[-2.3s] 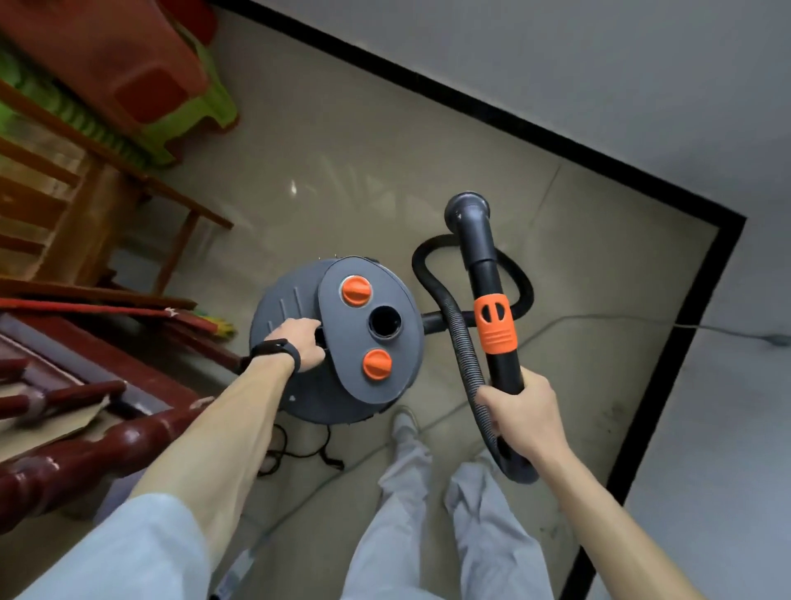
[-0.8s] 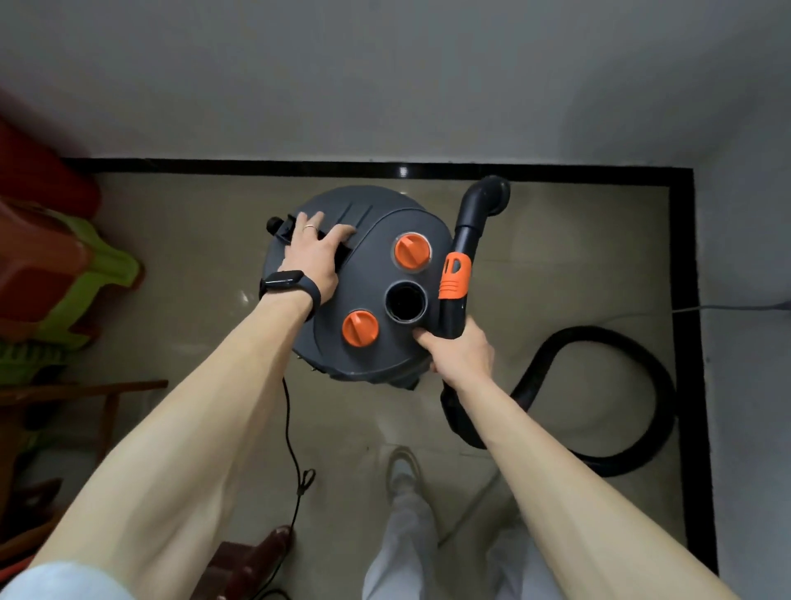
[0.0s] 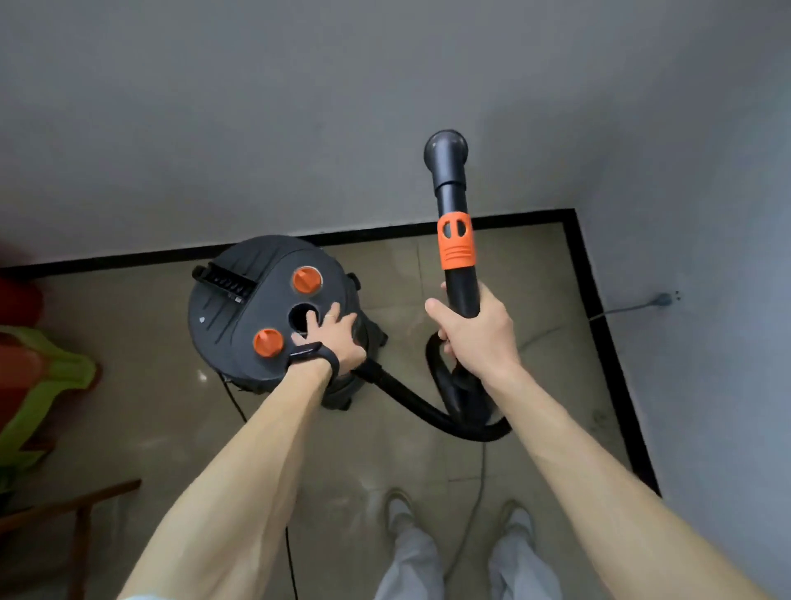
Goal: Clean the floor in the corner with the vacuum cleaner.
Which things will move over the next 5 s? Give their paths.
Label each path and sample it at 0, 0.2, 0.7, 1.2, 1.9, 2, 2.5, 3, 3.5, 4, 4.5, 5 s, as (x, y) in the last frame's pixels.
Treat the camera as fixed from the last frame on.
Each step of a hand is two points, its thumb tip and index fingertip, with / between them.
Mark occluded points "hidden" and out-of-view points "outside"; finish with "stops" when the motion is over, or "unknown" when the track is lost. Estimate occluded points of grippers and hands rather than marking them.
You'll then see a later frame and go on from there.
black vacuum hose and wand with orange collar: (456, 241) (760, 167) outside outside (598, 552) (590, 549) (571, 492) (570, 466) (583, 450) (598, 450) (592, 440) (592, 442)
left hand: (355, 354)/(356, 308) (518, 423)/(549, 380) (513, 571)/(511, 548) outside (563, 591)/(556, 578) (558, 585)/(551, 575) (544, 530)/(538, 521) (533, 496)/(528, 491) (550, 479)/(545, 477) (571, 487)/(567, 481) (571, 481)/(568, 477) (572, 484)/(569, 485)
right hand: (432, 301)/(443, 298) (633, 287)/(653, 250) outside outside (583, 544)/(578, 551) (577, 541)/(574, 548) (552, 492)/(557, 493) (549, 460)/(553, 460) (562, 446)/(567, 448) (579, 442)/(583, 445) (573, 442)/(579, 436) (575, 443)/(581, 438)

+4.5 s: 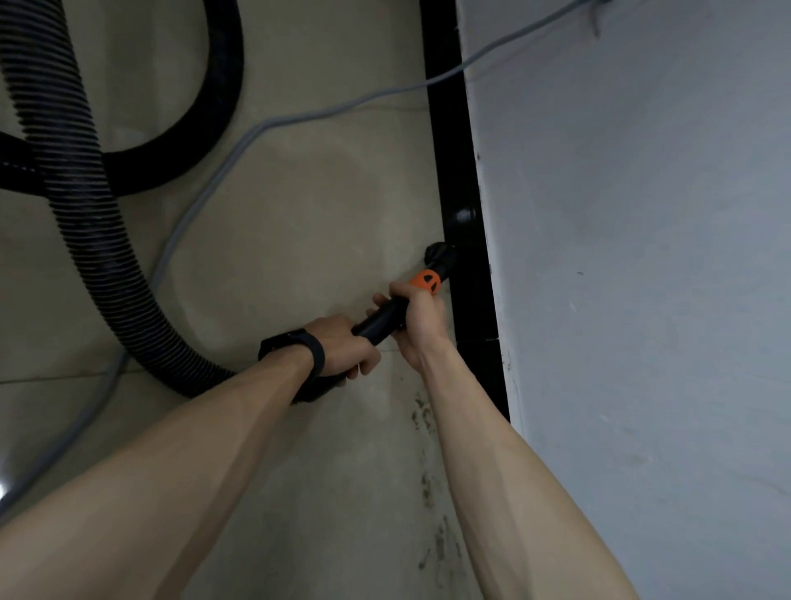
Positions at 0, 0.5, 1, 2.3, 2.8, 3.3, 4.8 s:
black vacuum hose and wand with orange collar: (425, 282) (425, 287) (372, 307) (422, 327) (423, 313) (364, 337) (428, 338)
left hand: (371, 368)/(364, 363) (371, 375)/(366, 376) (281, 398)/(271, 388) (344, 404)/(338, 390) (360, 401)/(354, 400) (256, 417)/(247, 409) (342, 429)/(344, 429)
right hand: (386, 292)/(397, 286) (389, 298)/(398, 293) (333, 291)/(339, 301) (387, 316)/(394, 324) (393, 307)/(400, 312) (337, 327)/(351, 335) (399, 325)/(415, 341)

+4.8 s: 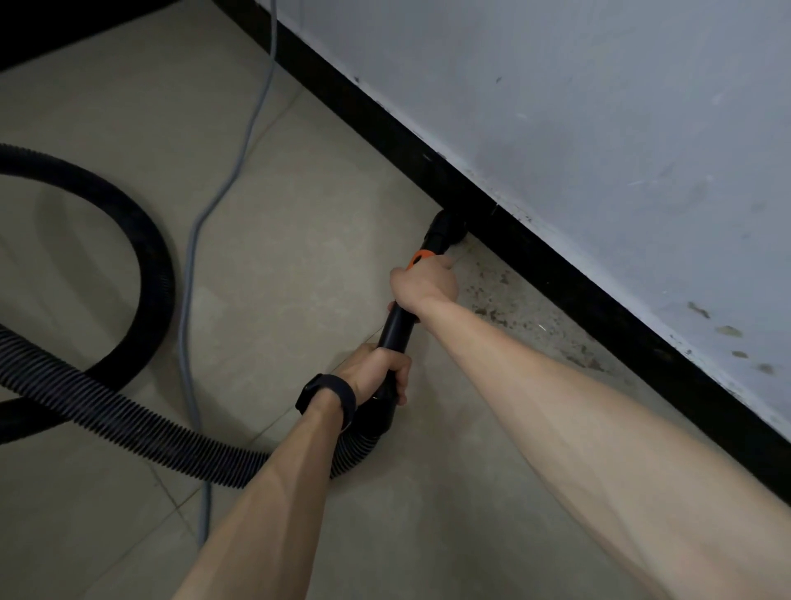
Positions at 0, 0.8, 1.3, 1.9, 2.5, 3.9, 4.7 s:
black vacuum hose and wand with orange collar: (421, 260) (359, 359) (393, 374) (432, 312) (433, 272) (381, 335) (423, 382)
left hand: (403, 381)/(405, 379) (298, 482)/(289, 475) (331, 492)/(319, 488) (374, 392)/(362, 370) (383, 355)/(371, 333) (316, 424)/(302, 408) (338, 467)/(329, 447)
right hand: (396, 270)/(426, 270) (338, 360)/(358, 360) (369, 373)/(388, 374) (405, 317)/(418, 316) (410, 280)/(421, 280) (346, 340)/(363, 336) (383, 385)/(398, 377)

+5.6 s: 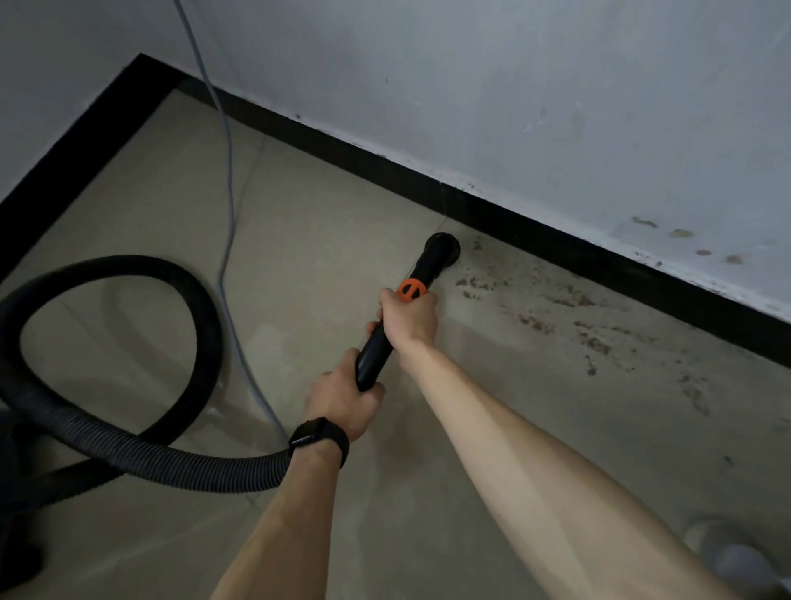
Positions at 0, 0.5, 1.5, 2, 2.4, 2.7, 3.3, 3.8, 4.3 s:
black vacuum hose and wand with orange collar: (410, 291) (417, 264) (431, 383) (431, 351) (441, 320) (452, 306) (416, 277) (436, 292) (363, 364)
left hand: (376, 384)/(366, 372) (409, 366)/(398, 347) (373, 469)/(362, 447) (380, 434)/(369, 416) (392, 397)/(382, 380) (401, 381)/(391, 363) (392, 368)/(385, 357) (398, 381)/(390, 369) (320, 458)/(312, 444)
right hand: (385, 297)/(403, 295) (396, 273)/(417, 272) (403, 393)/(408, 394) (404, 361)/(411, 359) (412, 330)/(417, 328) (424, 315)/(428, 315) (396, 284)/(411, 283) (411, 303)/(422, 300) (333, 375)/(348, 368)

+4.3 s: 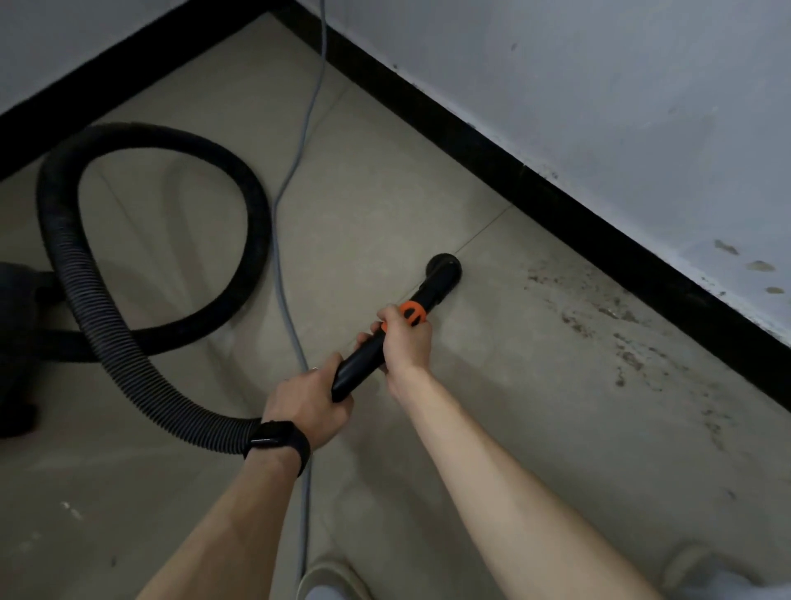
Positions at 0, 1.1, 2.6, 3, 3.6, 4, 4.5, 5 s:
black vacuum hose and wand with orange collar: (409, 314) (494, 328) (502, 279) (471, 366) (497, 351) (515, 335) (542, 321) (537, 301)
left hand: (348, 389)/(343, 375) (416, 374)/(413, 356) (439, 348)/(439, 334) (391, 410)/(388, 394) (414, 393)/(414, 378) (433, 378)/(431, 362) (460, 364)/(460, 347) (461, 353)/(463, 340)
right hand: (377, 317)/(388, 317) (465, 324)/(470, 325) (477, 268)/(480, 273) (449, 352)/(463, 354) (474, 337)/(485, 340) (489, 321)/(499, 321) (518, 305)/(526, 309) (513, 290)/(519, 294)

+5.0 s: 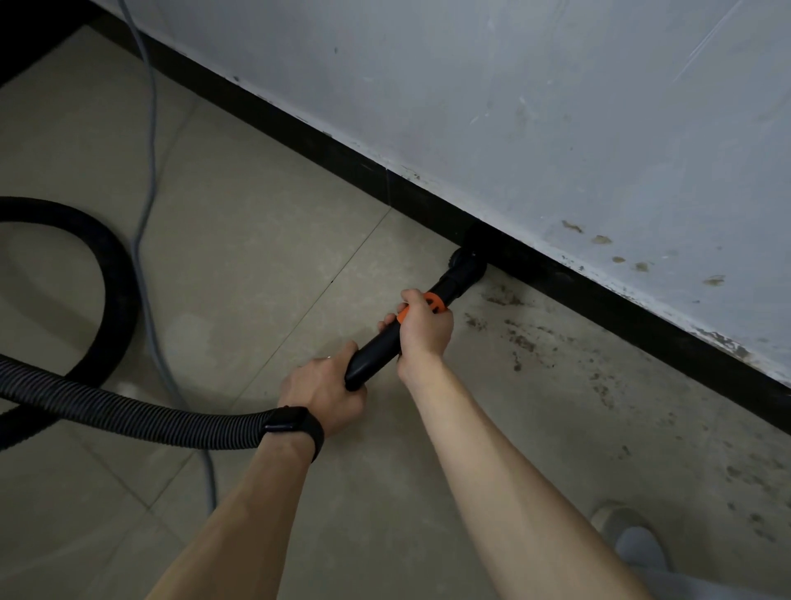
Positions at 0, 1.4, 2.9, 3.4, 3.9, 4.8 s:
black vacuum hose and wand with orange collar: (423, 307) (408, 388) (434, 314) (394, 347) (421, 416) (455, 370)
left hand: (357, 379)/(355, 364) (323, 449)/(320, 429) (370, 386)/(365, 373) (323, 416)/(316, 404) (336, 473)/(332, 451) (373, 426)/(374, 406)
right hand: (398, 301)/(408, 301) (391, 372)/(399, 374) (415, 299)/(426, 306) (377, 333)/(387, 336) (408, 397)/(414, 401) (441, 351)/(447, 355)

